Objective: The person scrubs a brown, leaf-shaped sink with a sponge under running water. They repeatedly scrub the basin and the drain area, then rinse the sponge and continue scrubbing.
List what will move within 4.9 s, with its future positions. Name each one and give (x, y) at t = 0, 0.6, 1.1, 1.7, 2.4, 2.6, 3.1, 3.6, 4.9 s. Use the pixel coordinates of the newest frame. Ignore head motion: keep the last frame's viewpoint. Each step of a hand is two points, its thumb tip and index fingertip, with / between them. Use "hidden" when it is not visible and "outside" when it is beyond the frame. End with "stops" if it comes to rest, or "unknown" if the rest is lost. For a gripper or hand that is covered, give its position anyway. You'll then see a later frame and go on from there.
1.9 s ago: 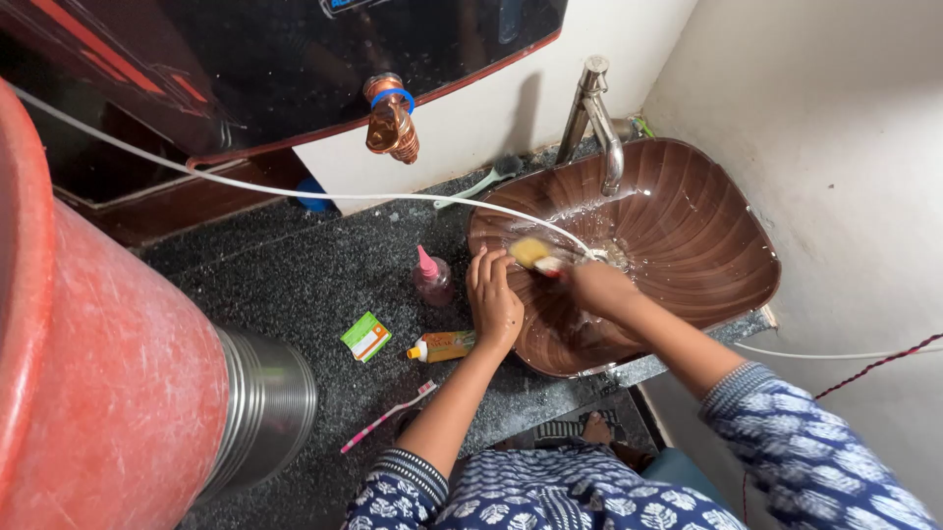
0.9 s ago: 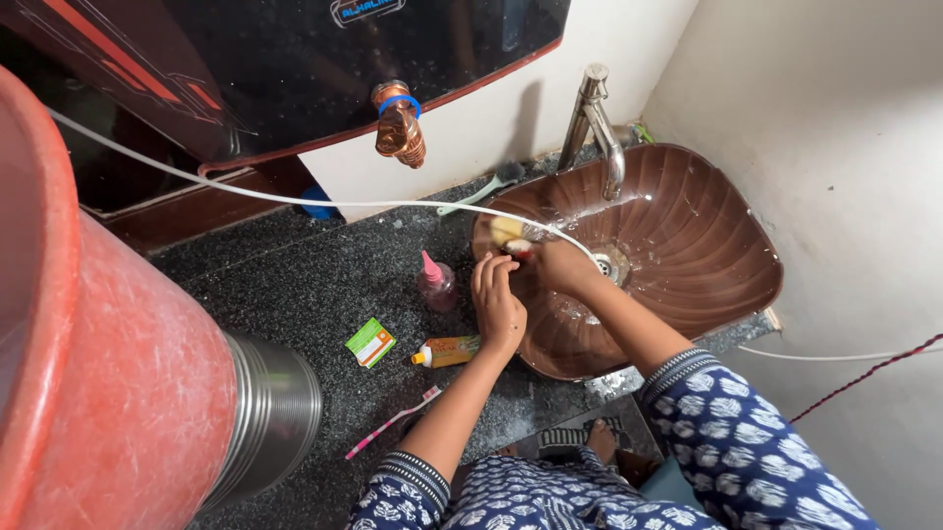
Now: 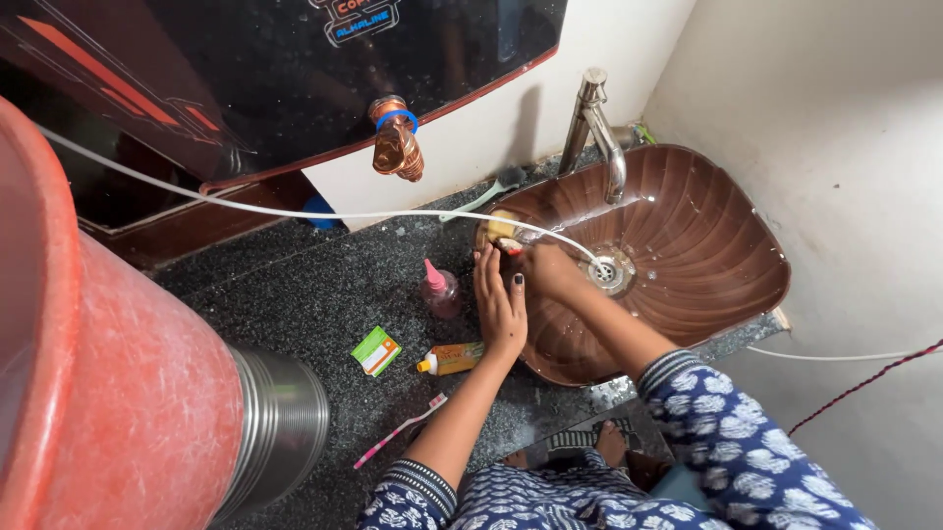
red-handled paintbrush with yellow bristles: (511, 247) (675, 251) (598, 235) (592, 321) (672, 289) (632, 227) (581, 243) (645, 238) (608, 316)
left hand: (520, 276)/(494, 248) (499, 289)/(494, 245) (500, 291)/(500, 248) (502, 294)/(505, 251) (501, 296)/(507, 255) (500, 295)/(505, 253) (501, 292)/(507, 254) (500, 293)/(508, 253) (499, 292)/(513, 260)
right hand: (519, 259)/(519, 266) (691, 272)/(695, 279) (623, 241)/(627, 246) (611, 348)/(618, 341) (682, 306)/(691, 313) (634, 250)/(639, 248) (596, 243)/(609, 254) (660, 249)/(669, 260) (621, 330)/(632, 334)

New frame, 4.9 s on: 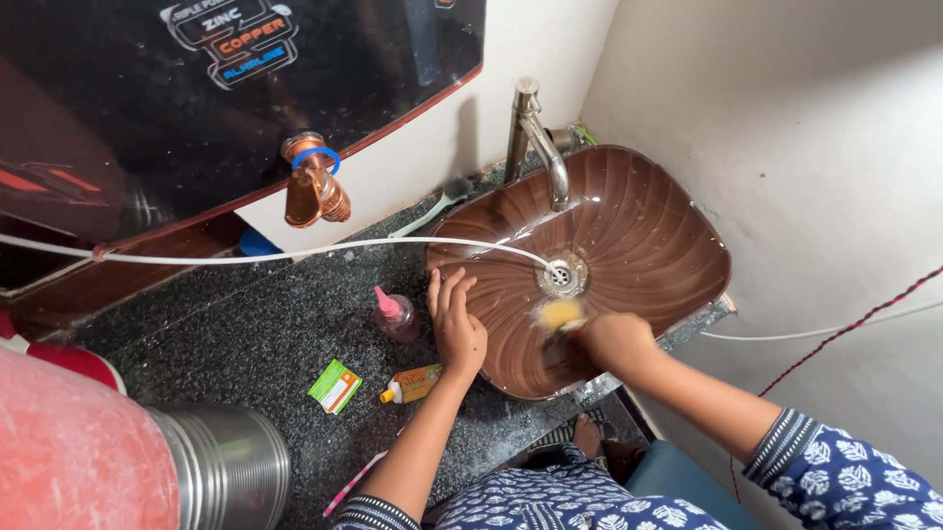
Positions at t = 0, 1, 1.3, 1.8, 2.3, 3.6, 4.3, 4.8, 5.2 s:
red-handled paintbrush with yellow bristles: (575, 324) (629, 231) (568, 239) (561, 338) (552, 329) (628, 198) (613, 260) (487, 273) (645, 268)
left hand: (462, 316)/(473, 283) (476, 319)/(490, 314) (482, 313)/(492, 315) (481, 313)/(493, 308) (476, 307)/(476, 273) (474, 307)/(491, 305) (473, 303)/(488, 301) (472, 304)/(481, 283) (472, 307)/(487, 297)
right hand: (589, 337)/(600, 340) (651, 250)/(654, 255) (591, 246)/(598, 252) (577, 344)/(581, 333) (575, 345)/(585, 345) (624, 214)/(632, 218) (625, 272)/(633, 273) (505, 294)/(511, 297) (669, 275)/(669, 262)

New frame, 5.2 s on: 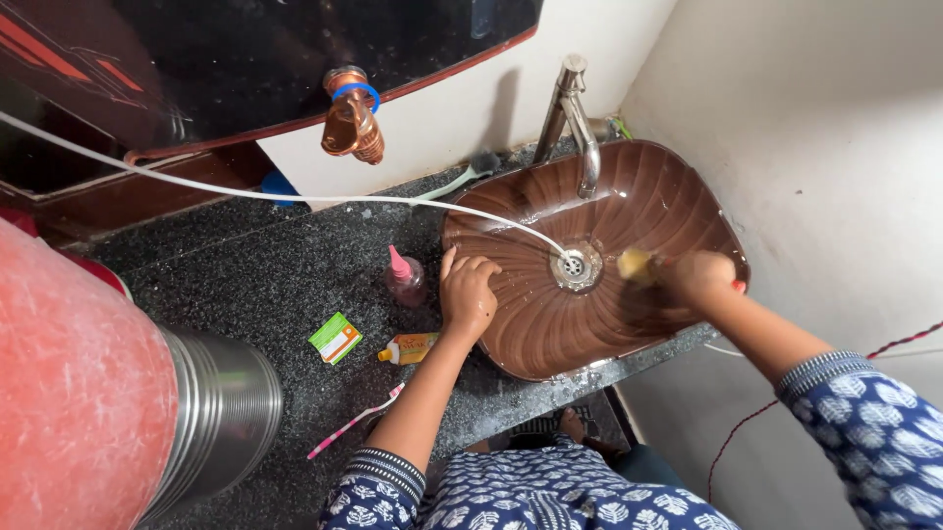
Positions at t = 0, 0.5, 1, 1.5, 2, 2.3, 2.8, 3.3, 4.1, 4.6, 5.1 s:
red-handled paintbrush with yellow bristles: (657, 269) (520, 290) (534, 309) (530, 309) (660, 273) (642, 246) (605, 245) (606, 238) (530, 292) (674, 282) (749, 236)
left hand: (480, 279)/(496, 271) (480, 282)/(494, 271) (490, 279)/(489, 253) (487, 282)/(495, 283) (487, 284)/(496, 280) (488, 285)/(496, 285) (491, 285)/(498, 286) (487, 283)/(496, 288) (489, 281)/(496, 279) stops
right hand: (680, 280)/(682, 267) (535, 305)/(541, 307) (539, 322)/(564, 326) (564, 339)/(556, 309) (669, 293)/(669, 288) (648, 261)/(646, 263) (625, 253)/(627, 254) (619, 252)/(622, 253) (550, 311)/(548, 300) (685, 291)/(688, 295) (764, 259)/(757, 250)

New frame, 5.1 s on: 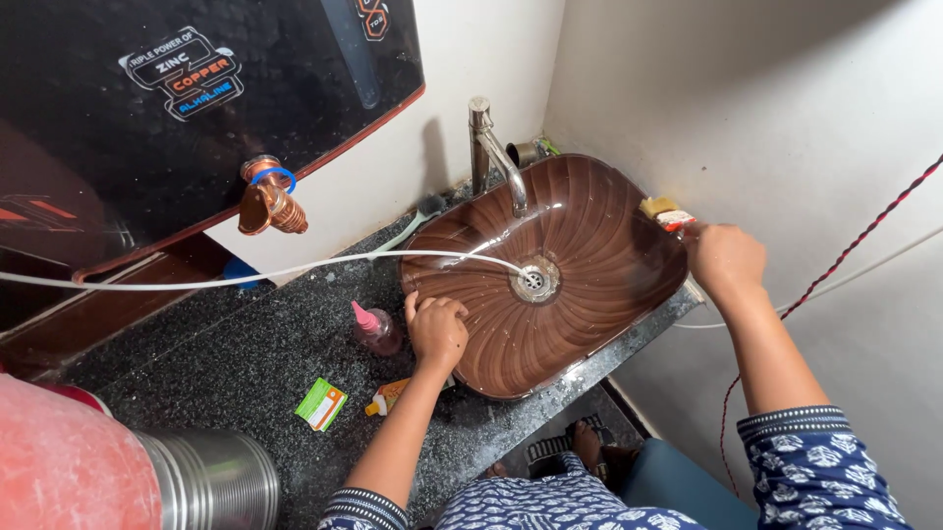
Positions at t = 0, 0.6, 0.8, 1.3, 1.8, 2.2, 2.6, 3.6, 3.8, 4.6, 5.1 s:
red-handled paintbrush with yellow bristles: (675, 221) (641, 245) (687, 239) (680, 296) (607, 358) (590, 350) (565, 338) (600, 225) (548, 227) (526, 258) (577, 321)
left hand: (452, 314)/(462, 315) (451, 316)/(462, 317) (452, 315)/(463, 317) (452, 316)/(462, 319) (453, 318)/(463, 321) (451, 316)/(463, 319) (450, 317)/(462, 321) (446, 319)/(459, 320) (447, 317)/(460, 318) (444, 312)/(456, 313) (427, 314)/(421, 284)
right hand: (692, 238)/(686, 231) (670, 259)/(667, 249) (703, 258)/(696, 252) (699, 322)/(695, 326) (631, 379)/(635, 387) (637, 353)/(629, 341) (584, 350)/(597, 345) (613, 236)/(623, 239) (562, 241)/(569, 246) (544, 276)/(548, 267) (597, 322)/(601, 316)

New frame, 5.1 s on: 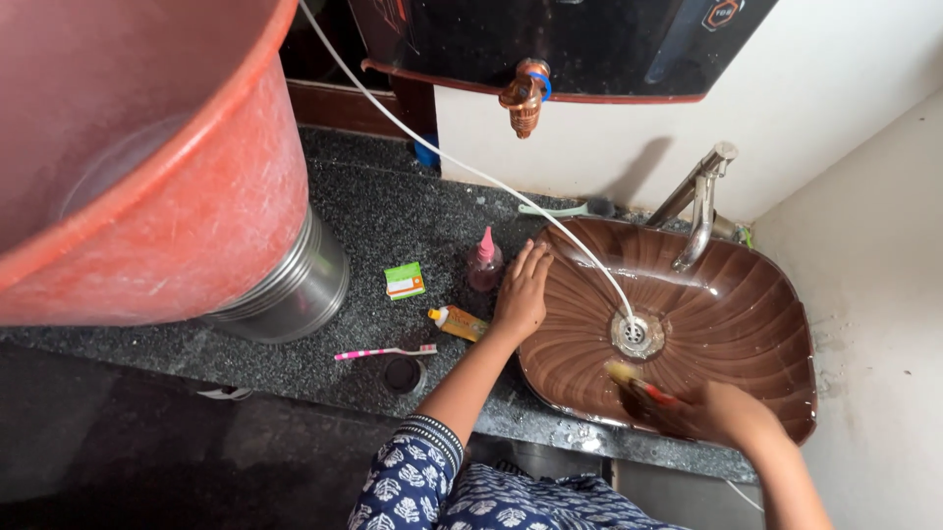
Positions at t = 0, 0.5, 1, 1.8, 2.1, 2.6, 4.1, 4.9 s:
red-handled paintbrush with yellow bristles: (650, 392) (584, 324) (572, 274) (573, 356) (568, 361) (575, 276) (707, 297) (683, 394)
left hand: (532, 283)/(547, 256) (543, 288)/(546, 261) (534, 286)/(546, 250) (530, 289)/(542, 245) (536, 286)/(558, 266) (547, 301)/(542, 276) (547, 306)/(542, 288) (547, 307)/(542, 296)
right hand: (669, 406)/(674, 406) (606, 341)/(621, 353) (581, 298)/(585, 296) (602, 380)/(589, 357) (592, 378)/(601, 380) (581, 305)/(590, 291) (720, 310)/(725, 319) (709, 414)/(717, 424)

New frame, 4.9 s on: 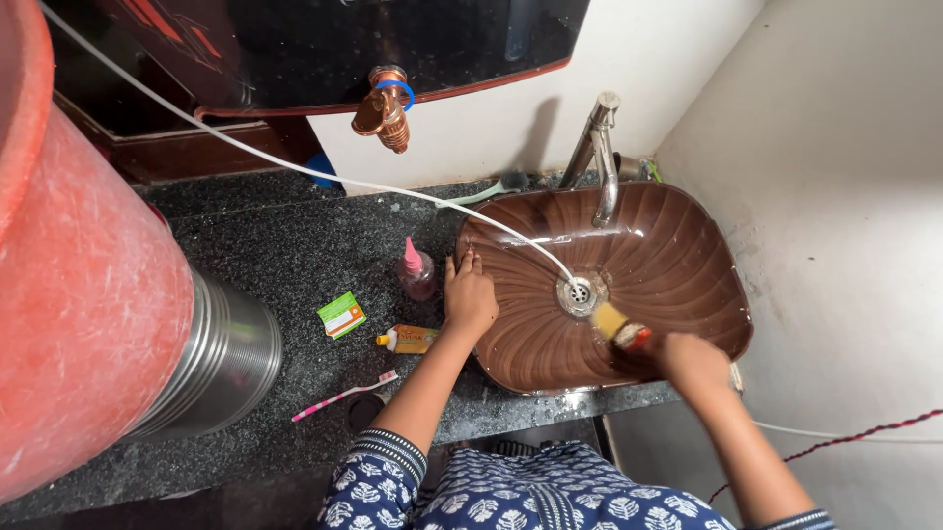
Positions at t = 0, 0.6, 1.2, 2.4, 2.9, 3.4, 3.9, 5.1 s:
red-handled paintbrush with yellow bristles: (632, 336) (526, 324) (521, 326) (628, 248) (529, 329) (533, 352) (638, 256) (603, 245)
left hand: (487, 292)/(480, 282) (488, 279)/(498, 256) (493, 291)/(494, 256) (489, 290)/(493, 295) (492, 283)/(500, 275) (502, 267)/(502, 255) (499, 274)/(499, 274) (499, 274)/(495, 280)
right hand: (658, 347)/(667, 353) (533, 347)/(543, 344) (535, 341)/(542, 341) (635, 269)/(644, 264) (541, 345)/(547, 345) (550, 362)/(526, 337) (645, 268)/(654, 275) (618, 267)/(626, 270)

